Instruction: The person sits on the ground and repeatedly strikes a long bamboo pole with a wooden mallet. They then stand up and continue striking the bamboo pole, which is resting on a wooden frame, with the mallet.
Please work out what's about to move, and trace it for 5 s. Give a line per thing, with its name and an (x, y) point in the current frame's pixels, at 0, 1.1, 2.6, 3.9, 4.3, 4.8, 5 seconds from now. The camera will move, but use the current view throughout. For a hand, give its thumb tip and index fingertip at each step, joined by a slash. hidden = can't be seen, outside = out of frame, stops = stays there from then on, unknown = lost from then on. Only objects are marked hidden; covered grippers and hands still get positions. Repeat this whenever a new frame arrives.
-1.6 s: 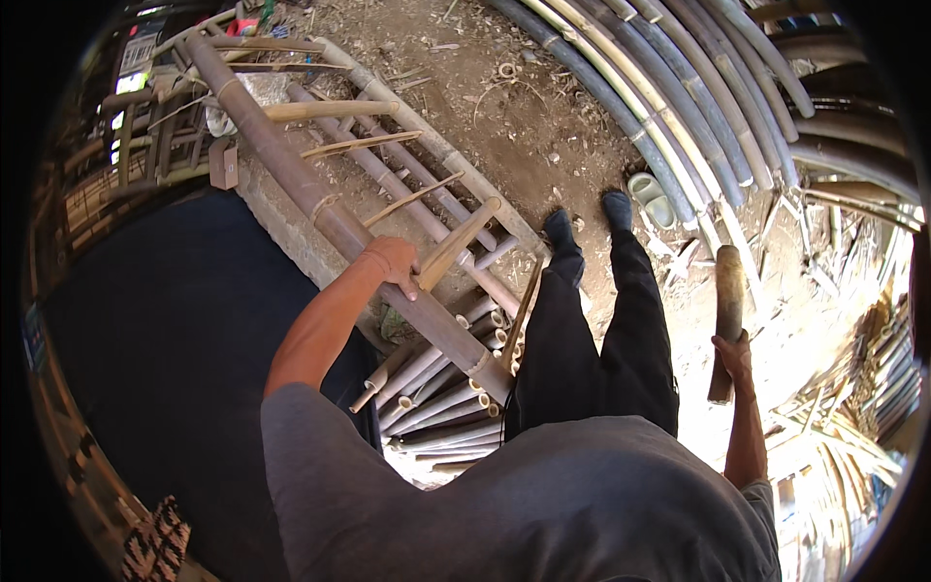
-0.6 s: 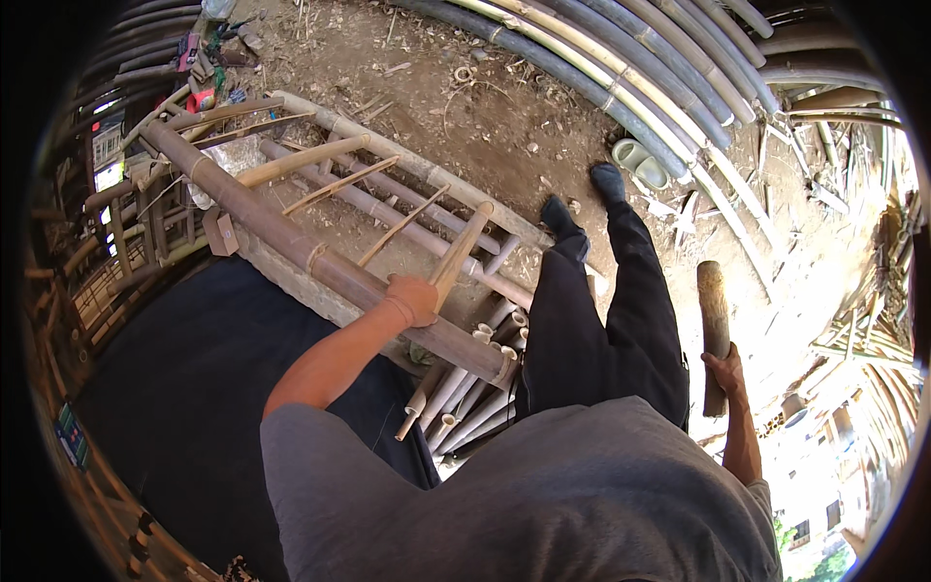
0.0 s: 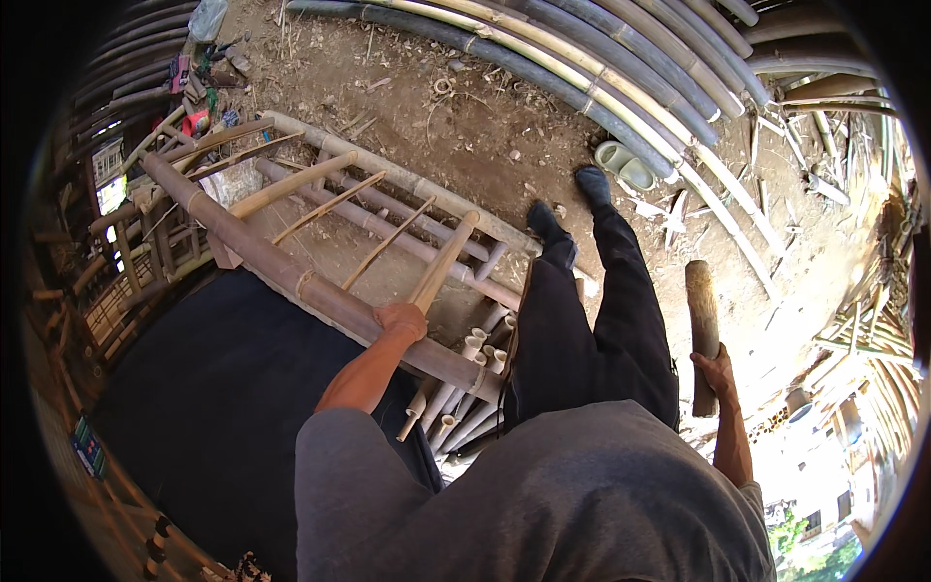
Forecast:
wooden log mallet: (703, 335) (710, 321) (708, 271) (639, 213) (685, 200) (644, 284) (493, 405)
bamboo ladder-like frame: (352, 228) (350, 228) (343, 223) (308, 248) (343, 254) (364, 250) (358, 257)
thin bamboo strip: hidden hidden (426, 145) outside hidden hidden hidden
left hand: (414, 322)/(408, 319) (440, 283)/(438, 289) (434, 143)/(432, 155) outside (489, 380)/(459, 386) (589, 397)/(570, 399) (586, 397)/(566, 393)
right hand: (694, 356)/(713, 343) (703, 339)/(717, 328) (700, 305)/(725, 274) (642, 240)/(669, 215) (700, 240)/(701, 209) (675, 336)/(673, 280) (573, 413)/(538, 378)

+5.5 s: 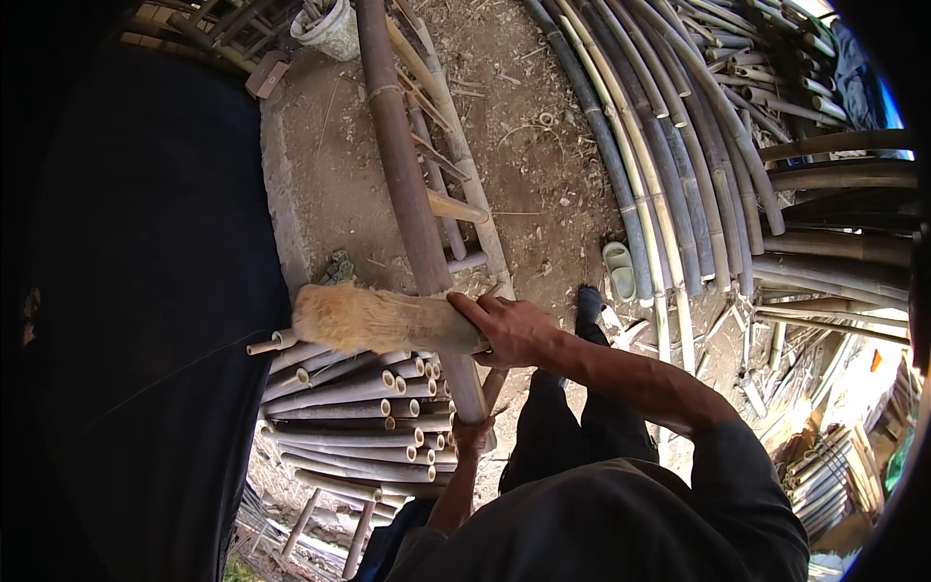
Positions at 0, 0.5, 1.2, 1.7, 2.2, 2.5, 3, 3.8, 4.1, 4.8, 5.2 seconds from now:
wooden log mallet: (396, 320) (450, 297) (357, 64) (367, 99) (403, 82) (391, 2) outside outside outside outside outside
bamboo ladder-like frame: (429, 138) (436, 134) (417, 108) (419, 106) (419, 98) (406, 69) (399, 41) (390, 38) stops
left hand: (493, 417)/(470, 406) (502, 412)/(475, 403) (442, 201)/(409, 212) (444, 214)/(413, 222) (451, 227)/(411, 231) (417, 54)/(375, 61) (405, 32)/(380, 48) (403, 38)/(379, 51) (404, 40)/(381, 51) (406, 40)/(382, 51) (413, 28)/(384, 41)
right hand: (482, 359)/(458, 299) (519, 330)/(502, 280) (426, 99)/(412, 48) (440, 104)/(412, 69) (466, 84)/(440, 58) (443, 7)/outside outside outside outside outside outside

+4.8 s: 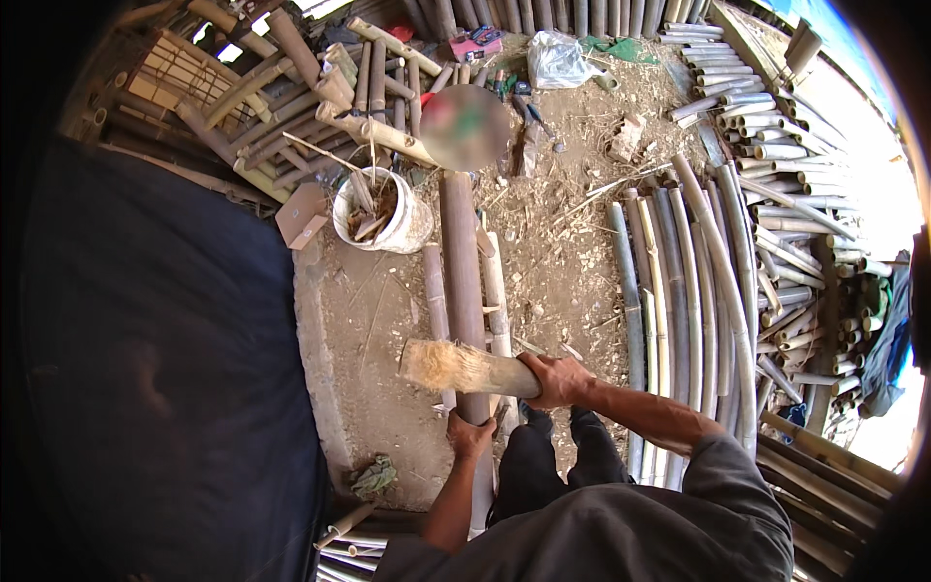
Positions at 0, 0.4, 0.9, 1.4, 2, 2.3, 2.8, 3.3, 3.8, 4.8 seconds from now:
wooden log mallet: (473, 370) (538, 327) (480, 360) (521, 351) (637, 313) (663, 318) (578, 353) (570, 371) (525, 393) (712, 372)
bamboo ladder-like frame: (483, 439) (492, 433) (504, 430) (500, 429) (556, 450) (577, 436) (587, 432) (580, 442) (542, 447) (534, 423)
left hand: (491, 418)/(462, 409) (502, 414)/(465, 402) (506, 410)/(475, 396) (513, 408)/(472, 396) (601, 449)/(575, 445) (593, 478)/(600, 485) (593, 467)/(601, 465) (589, 478)/(596, 481) (552, 480)/(560, 483) (564, 472)/(562, 477)
right hand: (531, 402)/(524, 361) (569, 385)/(576, 346) (526, 392)/(521, 342) (550, 384)/(543, 338) (629, 294)/(614, 303) (656, 313)/(652, 317) (574, 352)/(583, 353) (577, 380)/(582, 373) (531, 405)/(530, 393) (711, 389)/(723, 379)

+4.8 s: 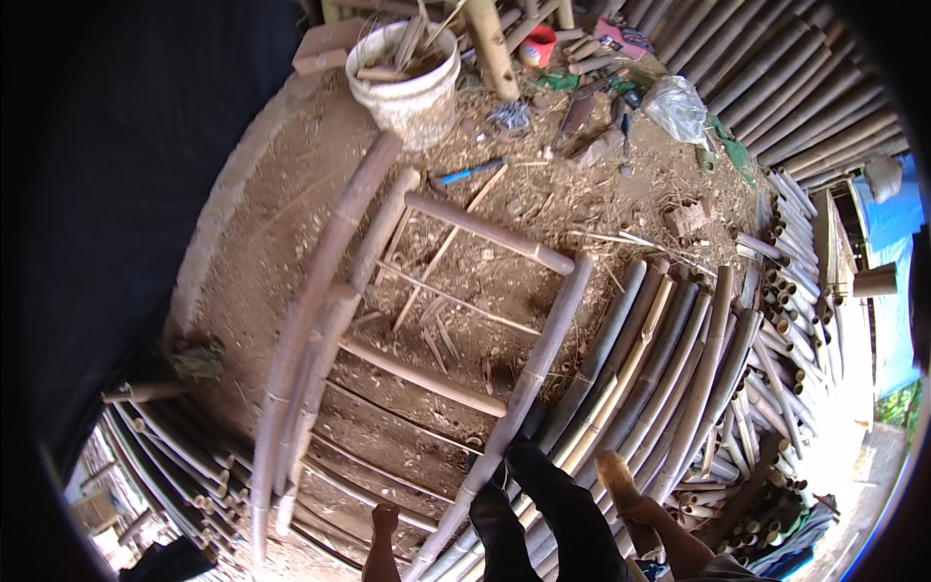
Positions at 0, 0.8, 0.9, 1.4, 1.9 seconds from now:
wooden log mallet: (626, 499) (671, 459) (670, 445) (686, 350) (688, 267)
left hand: (397, 503)/(391, 505) (420, 454)/(408, 462) (404, 397)/(390, 393) outside/(480, 2) outside
right hand: (616, 518)/(630, 512) (641, 443)/(654, 435) (639, 428)/(652, 420) (627, 326)/(638, 329) (658, 253)/(665, 257)

